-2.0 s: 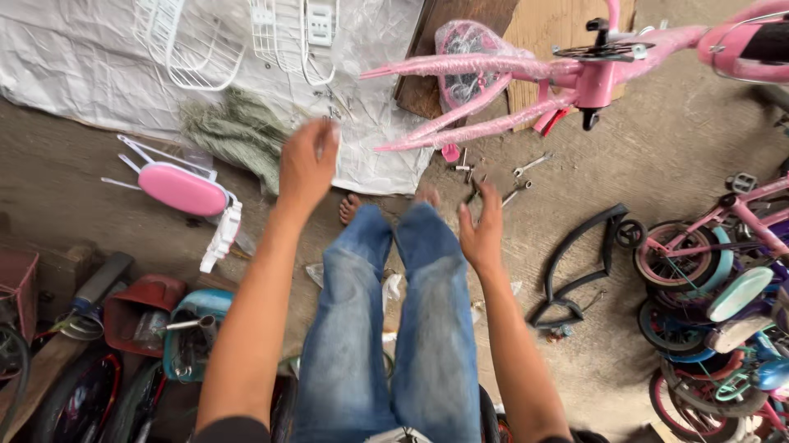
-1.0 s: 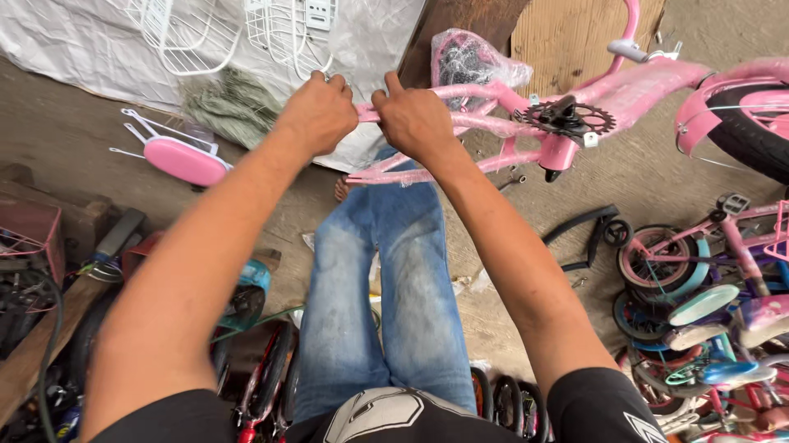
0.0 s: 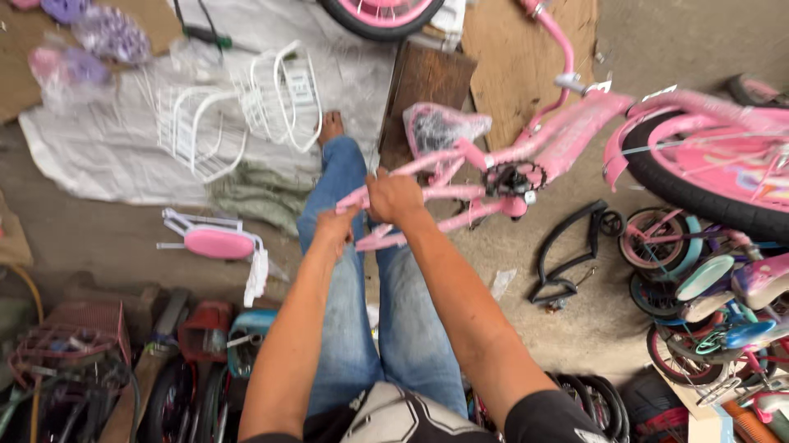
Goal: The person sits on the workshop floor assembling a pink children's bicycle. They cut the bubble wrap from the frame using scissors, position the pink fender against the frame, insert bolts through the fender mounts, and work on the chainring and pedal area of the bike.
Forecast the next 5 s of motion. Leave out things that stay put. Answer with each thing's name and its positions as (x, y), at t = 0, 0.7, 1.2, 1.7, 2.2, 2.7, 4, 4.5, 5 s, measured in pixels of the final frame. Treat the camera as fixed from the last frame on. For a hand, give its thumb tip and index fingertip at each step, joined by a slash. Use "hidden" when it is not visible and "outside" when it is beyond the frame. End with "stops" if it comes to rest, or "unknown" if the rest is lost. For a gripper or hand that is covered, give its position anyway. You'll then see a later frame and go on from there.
left hand: (368, 191)/(360, 205) (372, 177)/(364, 192) (339, 174)/(348, 185) (363, 227)/(364, 218) (337, 235)/(335, 228) (153, 254)/(153, 247) (110, 233)/(116, 228) (190, 299)/(174, 288) (50, 321)/(38, 318)
right hand: (363, 201)/(368, 181) (371, 191)/(375, 172) (369, 195)/(375, 167) (407, 212)/(406, 174) (404, 197)/(406, 155) (396, 197)/(420, 156) (371, 205)/(417, 154) (375, 214)/(421, 164) (261, 303)/(293, 315)

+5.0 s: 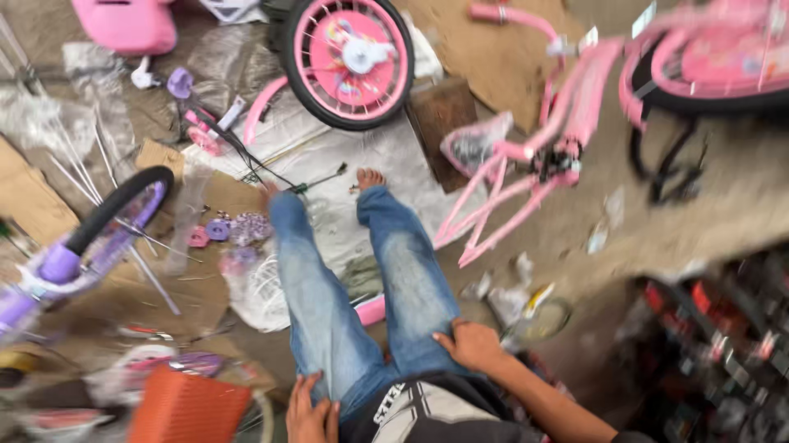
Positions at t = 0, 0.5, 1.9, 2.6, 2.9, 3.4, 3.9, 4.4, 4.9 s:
pink bicycle wheel with black tire: (349, 59) (349, 59) (354, 69) (436, 145) (440, 189) (382, 225) (385, 229) (377, 210) (380, 221)
curved pink fender: (260, 106) (260, 106) hidden (318, 87) (318, 82) (317, 70) (325, 70) (321, 71) (319, 74)
left hand: (336, 403)/(329, 405) (198, 375)/(189, 373) (294, 107)/(284, 84) (299, 93)/(297, 84) (299, 89)/(305, 86) (299, 74)/(298, 86) (299, 90)/(300, 81) (296, 86)/(297, 81) (296, 85)/(300, 75)
right hand: (434, 335)/(458, 331) (344, 416)/(355, 428) (368, 106)/(374, 99) (442, 182)/(470, 179) (419, 247)/(450, 234) (381, 278)/(404, 255) (376, 266)/(375, 245) (369, 228)/(375, 213) (373, 239)/(385, 242)

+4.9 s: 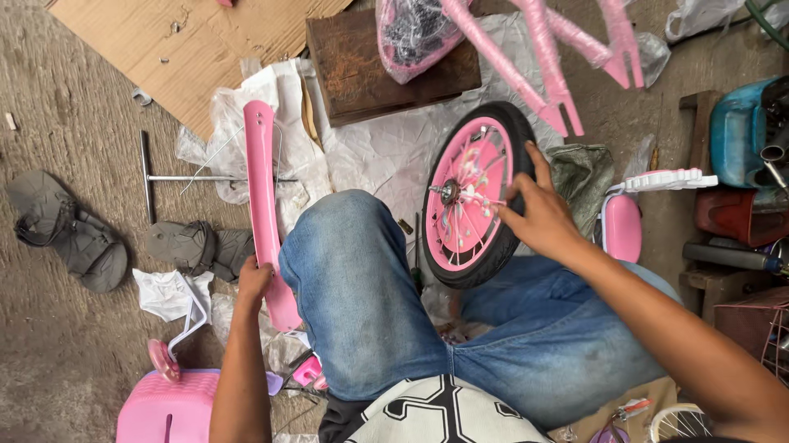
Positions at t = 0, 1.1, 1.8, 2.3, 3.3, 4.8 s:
pink bicycle wheel with black tire: (477, 194) (518, 166) (534, 148) stops
curved pink fender: (265, 219) (262, 159) (247, 203) (301, 184) (553, 252) (610, 170)
left hand: (272, 253)/(266, 242) (256, 216)/(243, 198) (247, 246)/(240, 227) (420, 256)/(421, 248) (389, 163)/(357, 108) (445, 98)/(449, 92)
right hand: (501, 213)/(514, 195) (562, 169)/(582, 137) (426, 170)/(402, 134) (322, 211)/(297, 164) (534, 227)/(517, 230) (542, 159)/(521, 151)

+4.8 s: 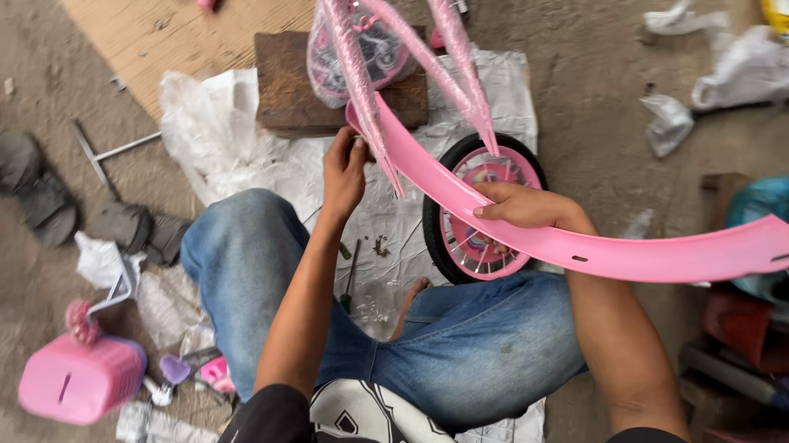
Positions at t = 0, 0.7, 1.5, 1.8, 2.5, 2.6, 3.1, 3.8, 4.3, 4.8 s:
curved pink fender: (542, 244) (506, 303) (521, 299) (524, 312) (620, 164) (573, 123) (438, 205) (439, 204) (415, 163) (414, 173)
left hand: (364, 132)/(373, 126) (383, 144)/(385, 142) (378, 144)/(381, 129) (401, 126)/(405, 120) (445, 258)/(446, 245) (451, 282)/(457, 259) (352, 129)/(354, 121) (336, 67)/(336, 49) outside (375, 37)/(376, 4)
right hand: (479, 214)/(466, 201) (461, 272)/(439, 259) (461, 257)/(448, 246) (469, 261)/(458, 226) (583, 183)/(576, 176) (539, 148)/(530, 144) (431, 200)/(420, 185) (431, 210)/(420, 205) (397, 148)/(388, 133) (402, 173)/(390, 171)

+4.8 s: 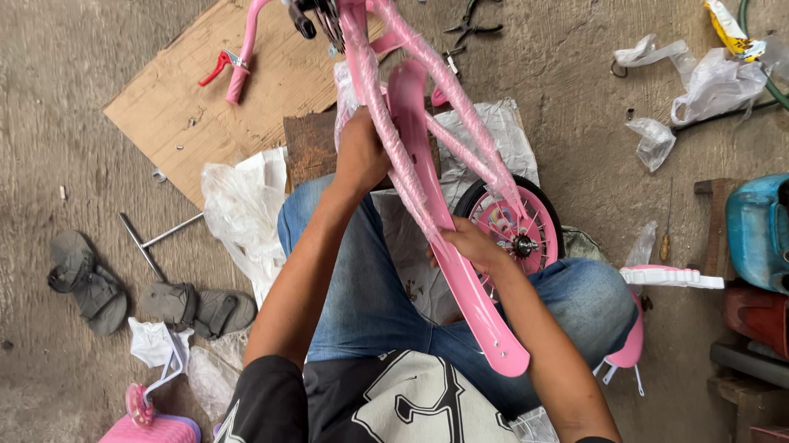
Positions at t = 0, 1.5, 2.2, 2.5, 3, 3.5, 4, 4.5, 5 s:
curved pink fender: (444, 228) (430, 205) (431, 184) (427, 179) (428, 179) (428, 178) (423, 173) (423, 170) (417, 168)
left hand: (400, 125)/(397, 100) (409, 18)/(348, 27) (417, 53)/outside (402, 28)/(338, 1) (396, 54)/(338, 5) (392, 41)/(338, 17) (388, 38)/(327, 10) (389, 38)/(341, 23) (393, 53)/(364, 16)
right hand: (430, 227)/(417, 225) (409, 173)/(394, 176) (402, 159)/(394, 164) (405, 163)/(394, 160) (410, 143)/(412, 146) (410, 146)/(415, 162) (404, 153)/(412, 160) (414, 161)/(417, 150) (412, 162)/(416, 156)

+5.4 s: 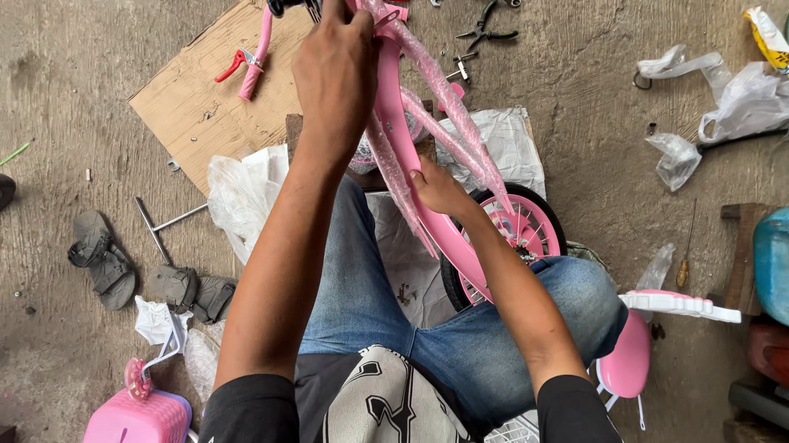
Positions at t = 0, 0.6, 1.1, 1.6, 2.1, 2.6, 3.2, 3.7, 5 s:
curved pink fender: (409, 170) (413, 165) (410, 165) (412, 164) (412, 162) (412, 161) (414, 163) (416, 168) (413, 151)
right hand: (403, 164)/(409, 159) (407, 159)/(415, 148) (409, 156)/(416, 155) (406, 148)/(412, 150) (407, 144)/(412, 141) (405, 146)/(412, 139) (411, 154)/(413, 143) (413, 161)/(421, 146) (414, 150)/(421, 141)

